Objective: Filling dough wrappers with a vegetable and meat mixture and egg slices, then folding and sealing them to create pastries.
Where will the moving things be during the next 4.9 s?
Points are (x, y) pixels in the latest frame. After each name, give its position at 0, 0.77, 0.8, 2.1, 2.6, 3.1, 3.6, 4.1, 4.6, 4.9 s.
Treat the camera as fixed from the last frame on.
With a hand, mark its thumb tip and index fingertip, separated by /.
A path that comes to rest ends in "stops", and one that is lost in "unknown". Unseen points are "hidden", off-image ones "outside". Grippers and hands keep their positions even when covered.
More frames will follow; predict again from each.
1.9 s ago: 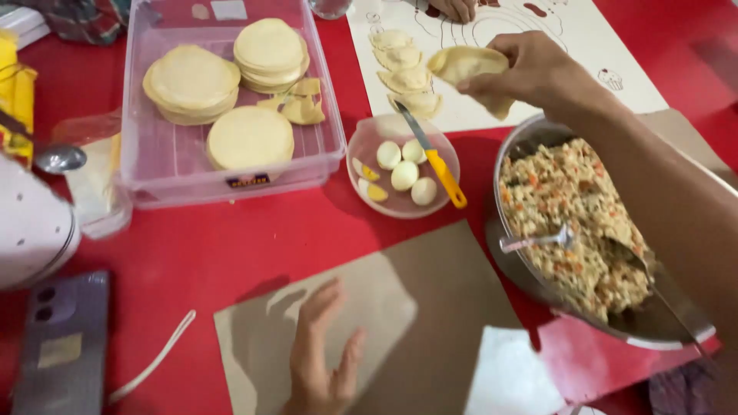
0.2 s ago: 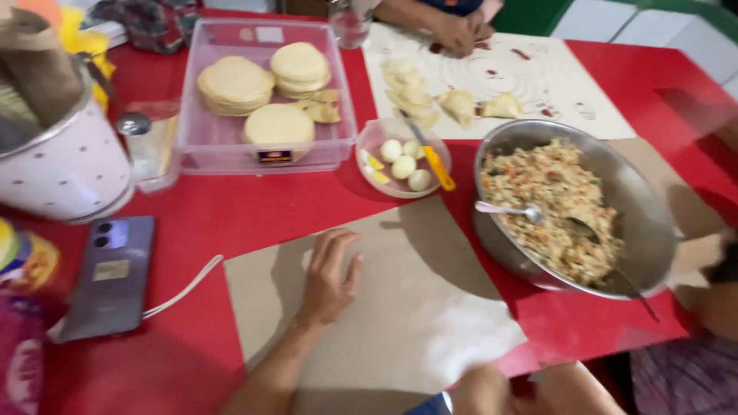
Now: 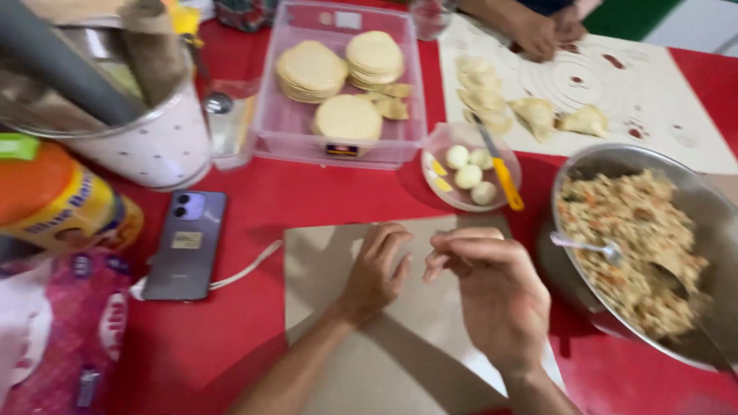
round dough wrapper: (348, 118) (348, 118) (348, 118) (360, 113) (360, 110) (360, 104) (350, 99) (348, 80) (407, 217) (421, 300)
left hand: (409, 254)/(412, 240) (347, 102)/(327, 100) (347, 102)/(327, 99) (367, 97)/(372, 107) (362, 99)/(376, 102) (361, 95)/(362, 102) (345, 84)/(342, 86) (342, 54)/(340, 60) (399, 179)/(396, 191) (388, 274)/(389, 271)
right hand: (526, 305)/(464, 256) (472, 292)/(486, 257) (471, 292)/(485, 257) (475, 271)/(484, 250) (475, 272)/(483, 251) (474, 274)/(482, 250) (474, 275)/(480, 252) (463, 261)/(465, 223) (417, 235)/(416, 223) (445, 298)/(443, 291)

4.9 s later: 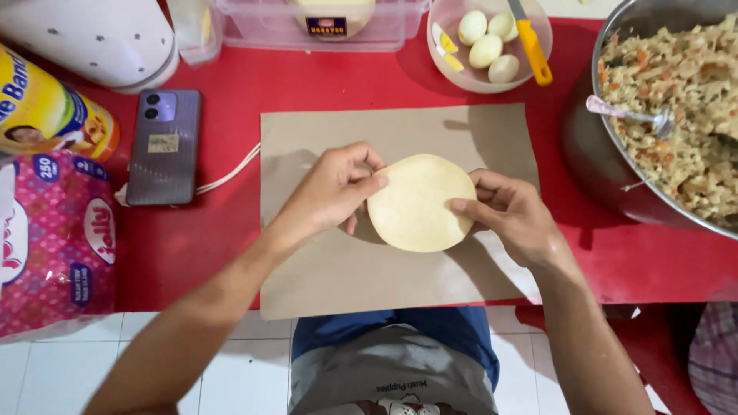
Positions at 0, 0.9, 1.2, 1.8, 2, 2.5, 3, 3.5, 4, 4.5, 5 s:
round dough wrapper: (422, 203) (421, 222) (443, 217) stops
metal spoon with ornate handle: (634, 115) (634, 115) (634, 115) (634, 115) (634, 115) (634, 115) (634, 115) (634, 115) (653, 118) (611, 101) (652, 144)
large plain metal spoon: hidden outside outside outside outside outside outside outside outside (731, 156) (736, 154)
left hand: (384, 177)/(385, 174) (380, 212)/(381, 201) (381, 201)/(377, 178) (631, 121)/(622, 104) (668, 138)/(644, 131) (647, 214)/(641, 211) (694, 147)/(670, 144) (615, 84)/(630, 66) (589, 92)/(623, 103) (593, 94)/(584, 84) (621, 152)/(635, 150)
right hand: (451, 202)/(449, 194) (445, 213)/(440, 201) (474, 218)/(473, 195) outside outside outside outside outside outside outside outside

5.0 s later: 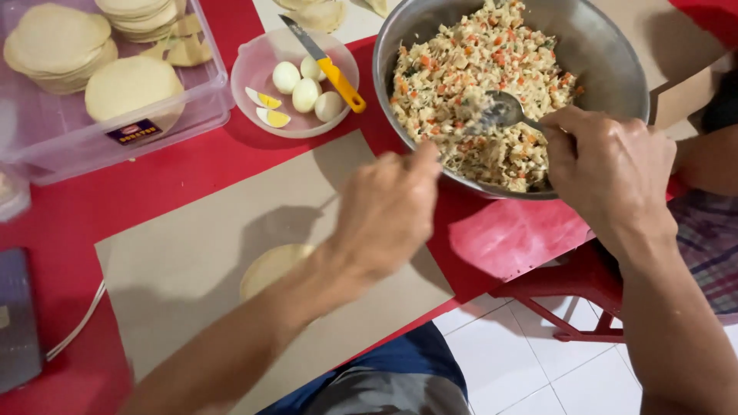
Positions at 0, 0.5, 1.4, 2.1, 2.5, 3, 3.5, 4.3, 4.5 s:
metal spoon with ornate handle: (447, 148) (444, 136) (393, 132) (380, 129) (390, 119) (393, 114) (454, 145) (355, 129) (259, 198)
large plain metal spoon: (530, 122) (543, 135) (521, 112) (508, 167) (528, 143) (549, 133) (535, 134) (543, 138) (459, 192)
left hand: (415, 170)/(429, 162) (415, 182)/(429, 180) (353, 142)/(343, 158) (331, 136)/(326, 152) (340, 131)/(337, 150) (368, 129)/(364, 146) (431, 180)/(437, 183) (318, 182)/(322, 179) (205, 274)/(222, 268)
right hand: (567, 126)/(549, 132) (580, 144)/(558, 133) (562, 125)/(531, 119) (535, 169)/(508, 160) (564, 141)/(535, 143) (585, 134)/(560, 133) (574, 136)/(544, 140) (574, 139)/(557, 135) (501, 186)/(478, 184)

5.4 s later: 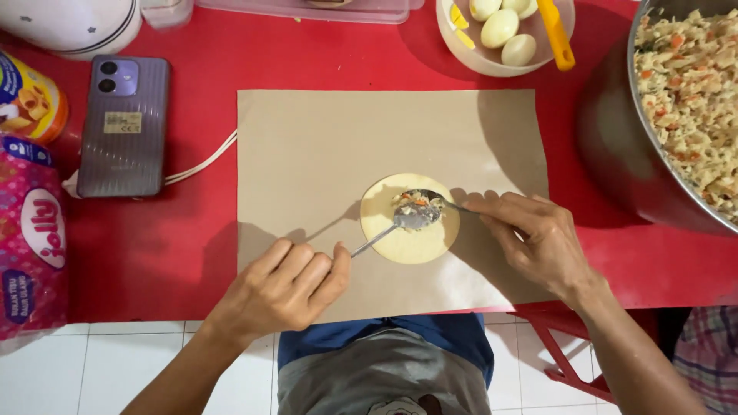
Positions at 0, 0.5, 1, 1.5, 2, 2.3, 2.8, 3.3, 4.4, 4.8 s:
metal spoon with ornate handle: (378, 237) (377, 240) (367, 230) (367, 230) (374, 244) (380, 255) (353, 212) (361, 208) (406, 206) (396, 207)
large plain metal spoon: (457, 207) (454, 210) (467, 217) (476, 228) (502, 218) (470, 224) (476, 239) (523, 223) (724, 82) (671, 88)
left hand: (326, 258)/(344, 253) (339, 261)/(344, 260) (309, 251)/(337, 251) (319, 248)/(334, 252) (325, 263)/(338, 260) (334, 282)/(343, 272) (305, 232)/(319, 237) (310, 232)/(322, 230) (358, 240)/(361, 228) (353, 236)/(353, 231)
right hand: (483, 212)/(461, 205) (503, 213)/(474, 205) (520, 232)/(496, 228) (534, 241)/(501, 240) (553, 231)/(530, 235) (524, 235)/(493, 233) (530, 246)/(504, 249) (569, 243)/(559, 234) outside (728, 110)/(715, 112)

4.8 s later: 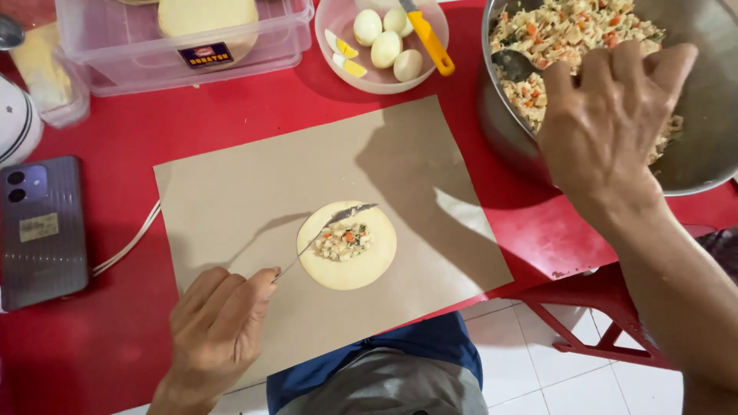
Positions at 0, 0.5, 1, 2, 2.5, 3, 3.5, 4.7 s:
metal spoon with ornate handle: (309, 244) (315, 245) (293, 261) (300, 278) (304, 275) (289, 272) (270, 257) (291, 267)
large plain metal spoon: (535, 73) (572, 100) (516, 138) (389, 223) (389, 224) (411, 217) (389, 231) (409, 230)
left hand: (270, 284)/(271, 278) (273, 285)/(278, 279) (254, 300)/(256, 291) (254, 307)/(270, 305) (266, 302)/(274, 303) (247, 308)/(254, 310) (221, 301)/(238, 298) (246, 298)/(260, 296)
right hand: (585, 82)/(576, 85) (625, 99)/(602, 97) unknown

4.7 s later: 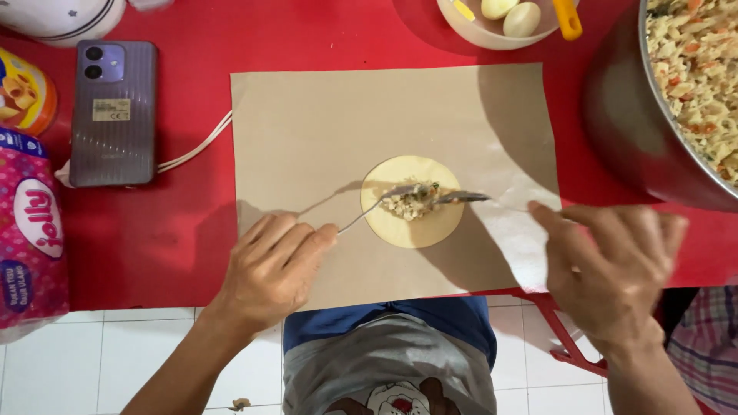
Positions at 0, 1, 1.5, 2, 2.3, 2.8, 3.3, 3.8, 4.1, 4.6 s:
metal spoon with ornate handle: (366, 213) (456, 165) outside (718, 120) stops
large plain metal spoon: (498, 203) (717, 163) outside outside stops
knife with yellow handle: (565, 9) (565, 9) (565, 9) (565, 9) (565, 9) outside outside outside outside outside
left hand: (319, 234)/(330, 235) (406, 205)/(410, 190) (716, 100)/(722, 96) outside outside (471, 11)/outside (451, 22)/outside (455, 13)/outside (455, 11)/outside outside
right hand: (562, 211)/(531, 211) outside (728, 180)/(725, 187) (511, 257)/(503, 180) (551, 52)/(551, 9) outside (562, 2)/outside outside outside (578, 16)/outside

